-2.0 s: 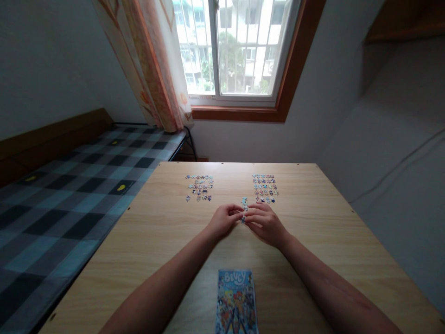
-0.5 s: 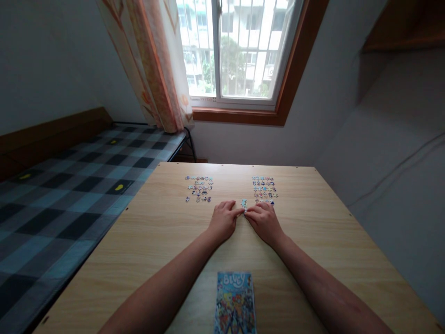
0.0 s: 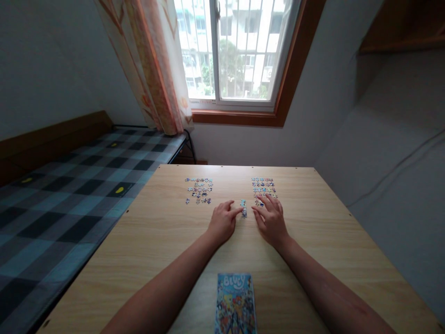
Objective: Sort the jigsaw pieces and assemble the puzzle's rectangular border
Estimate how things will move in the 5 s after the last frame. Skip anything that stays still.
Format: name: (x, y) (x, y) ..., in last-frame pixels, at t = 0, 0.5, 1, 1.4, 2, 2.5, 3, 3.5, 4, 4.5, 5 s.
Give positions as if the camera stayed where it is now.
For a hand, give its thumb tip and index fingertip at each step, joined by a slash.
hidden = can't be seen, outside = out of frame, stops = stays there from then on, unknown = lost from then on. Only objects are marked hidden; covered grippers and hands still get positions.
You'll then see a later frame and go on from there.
left hand: (235, 215)/(243, 209) (232, 214)/(240, 208) (233, 216)/(242, 217) (234, 216)/(243, 218) (231, 215)/(238, 221) (231, 216)/(239, 222) (234, 222)/(241, 227) (234, 222)/(241, 228) (233, 220)/(238, 225) (200, 201)/(198, 200) (196, 206)/(194, 210)
right hand: (255, 211)/(251, 209) (255, 212)/(250, 212) (251, 219)/(249, 222) (252, 219)/(251, 222) (255, 217)/(259, 226) (263, 215)/(262, 225) stops

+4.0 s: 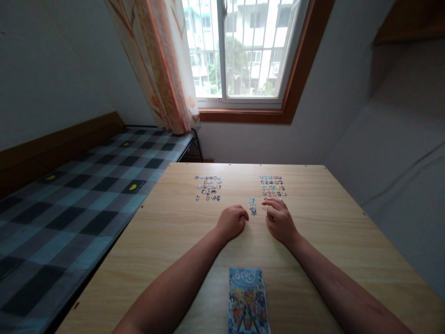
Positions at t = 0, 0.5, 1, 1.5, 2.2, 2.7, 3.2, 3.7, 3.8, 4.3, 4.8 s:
small multicolored jigsaw piece: (208, 198) (208, 198) (207, 198) (207, 206) (235, 215) (251, 217) (253, 214) stops
left hand: (242, 216)/(248, 221) (210, 197)/(208, 196) (206, 202)/(204, 205) (203, 205)/(201, 208) (228, 215)/(232, 216) (245, 217)/(250, 217) (247, 214)/(252, 213) (253, 215)/(254, 215) stops
right hand: (271, 214)/(269, 222) (272, 212)/(271, 221) (272, 212)/(270, 221) (271, 212)/(270, 221) (268, 213)/(263, 216) (265, 216)/(255, 211) (263, 217)/(254, 213) (264, 217)/(254, 213) (263, 216)/(254, 213) (264, 216)/(255, 212) (265, 216)/(257, 215)

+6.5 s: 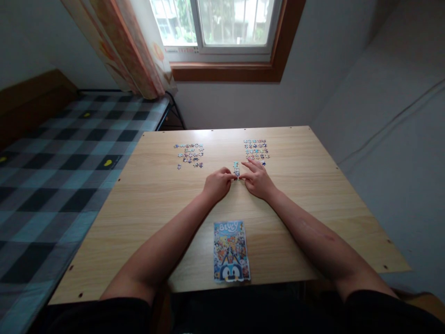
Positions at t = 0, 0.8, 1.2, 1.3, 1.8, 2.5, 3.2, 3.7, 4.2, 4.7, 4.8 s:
small patterned jigsaw piece: (192, 146) (192, 146) (192, 146) (192, 146) (192, 146) (192, 146) (192, 146) (191, 144) (191, 143) (215, 150) (219, 156)
left hand: (230, 180)/(237, 178) (226, 177)/(234, 175) (222, 180)/(230, 178) (220, 180)/(229, 178) (217, 179)/(226, 177) (217, 180)/(225, 180) (209, 165)/(216, 164) (186, 151)/(189, 145) (190, 147)/(191, 143) (211, 150)/(215, 150) (217, 155)/(219, 157)

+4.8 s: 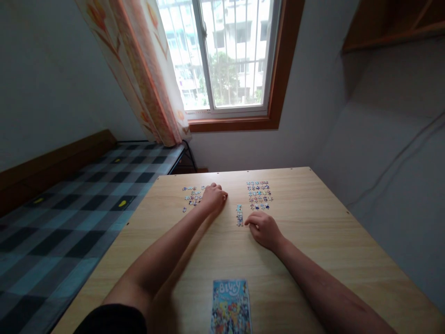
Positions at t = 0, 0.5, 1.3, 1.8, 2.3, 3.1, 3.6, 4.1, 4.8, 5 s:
small patterned jigsaw piece: (226, 198) (230, 221) (234, 225) (240, 229) (241, 227) (243, 227) (242, 225) stops
left hand: (224, 197)/(226, 199) (230, 219)/(232, 225) (230, 223)/(233, 226) (236, 227)/(239, 228) (239, 227)/(242, 227) (241, 229)/(242, 229) (241, 227)/(243, 226) (237, 223)/(240, 223) (240, 225)/(242, 224) (240, 225)/(243, 224)
right hand: (252, 223)/(245, 228) (252, 222)/(245, 227) (251, 225)/(240, 221) (249, 226)/(241, 224) (250, 225)/(241, 223) (250, 225)/(241, 223) (254, 219)/(245, 215) (255, 219)/(249, 220) (253, 223)/(248, 226) (253, 223)/(249, 226)

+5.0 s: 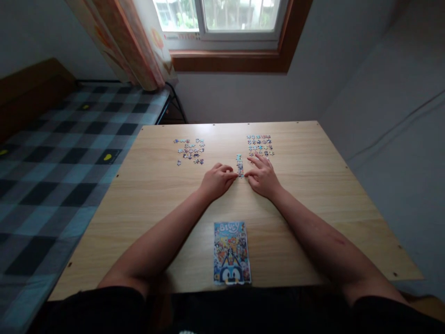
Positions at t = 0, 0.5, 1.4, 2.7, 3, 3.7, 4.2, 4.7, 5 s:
left hand: (236, 178)/(238, 177) (237, 178)/(239, 177) (232, 180)/(231, 183) (168, 172)/(171, 166) (173, 166)/(175, 162) (172, 154)/(176, 152) (187, 151)/(186, 149) stops

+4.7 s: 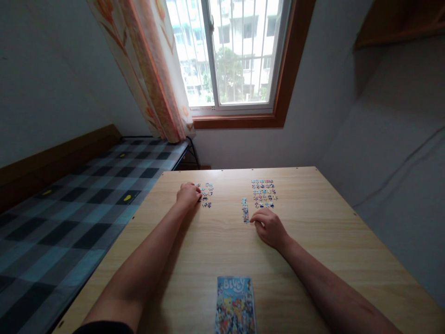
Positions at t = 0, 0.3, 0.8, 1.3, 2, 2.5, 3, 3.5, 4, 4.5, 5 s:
small pale blue jigsaw piece: (200, 191) (201, 192) (231, 210) (243, 219) (247, 222) (246, 224) (247, 222) stops
left hand: (200, 194)/(200, 194) (201, 192)/(199, 192) (230, 208)/(229, 208) (242, 221)/(242, 217) (242, 223)/(245, 220) (242, 222)/(244, 223) (244, 222)/(246, 223) (244, 222)/(245, 223) (245, 225)/(251, 225) stops
right hand: (257, 220)/(250, 225) (258, 219)/(251, 223) (257, 217)/(250, 221) (247, 223)/(242, 221) (250, 222)/(249, 221) (250, 224)/(250, 223) (254, 218)/(250, 219) stops

